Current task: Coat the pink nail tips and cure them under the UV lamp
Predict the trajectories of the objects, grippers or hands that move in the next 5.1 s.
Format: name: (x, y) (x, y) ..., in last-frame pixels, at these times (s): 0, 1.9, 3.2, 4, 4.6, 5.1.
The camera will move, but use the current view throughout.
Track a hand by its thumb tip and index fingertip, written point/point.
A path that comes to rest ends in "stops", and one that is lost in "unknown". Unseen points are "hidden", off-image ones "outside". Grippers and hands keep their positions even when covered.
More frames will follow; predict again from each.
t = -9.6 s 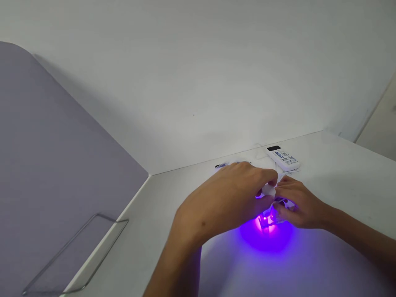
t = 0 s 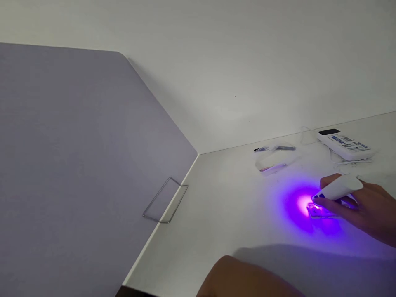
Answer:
white handheld UV lamp: (338, 189) hidden (327, 182) stops
right hand: (317, 196)/(329, 210) (314, 194)/(331, 203) (314, 194)/(317, 198) (310, 194)/(317, 201) (311, 195)/(317, 200) (313, 195)/(316, 197)

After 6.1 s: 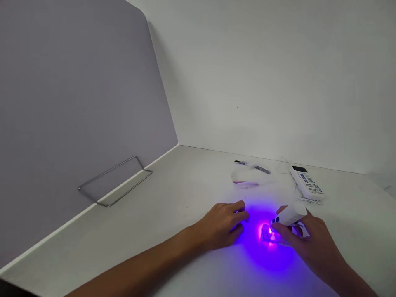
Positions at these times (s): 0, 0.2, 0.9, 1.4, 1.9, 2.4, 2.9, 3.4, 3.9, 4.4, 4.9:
white handheld UV lamp: (290, 214) (290, 215) (287, 216) (278, 204) (275, 208) (272, 207) (287, 214) (284, 217) (281, 218) (284, 217) (293, 217)
left hand: (236, 221)/(246, 222) (236, 221)/(246, 221) (234, 209)/(244, 212) (244, 210)/(247, 199) (253, 238)/(255, 212) (261, 279)/(255, 242) (251, 256)/(238, 250) (247, 235)/(245, 233) (248, 232)/(234, 241) (247, 228)/(236, 235) (246, 225)/(234, 235)

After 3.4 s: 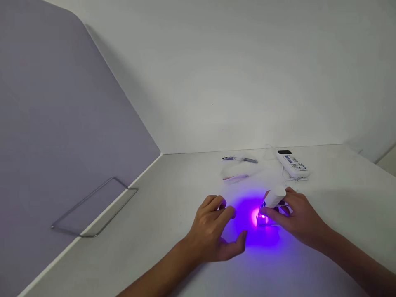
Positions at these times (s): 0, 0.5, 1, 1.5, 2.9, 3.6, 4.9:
left hand: (240, 225)/(237, 224) (241, 222)/(229, 233) (240, 218)/(231, 227) (239, 216)/(229, 227) stops

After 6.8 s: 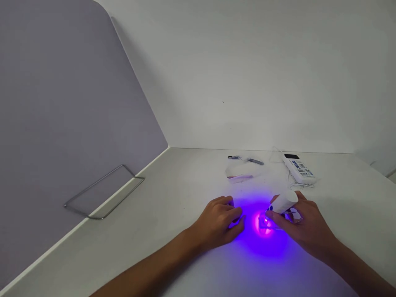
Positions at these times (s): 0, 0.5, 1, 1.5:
left hand: (242, 214)/(231, 229) (241, 215)/(231, 229) (242, 213)/(231, 226) (243, 219)/(245, 219)

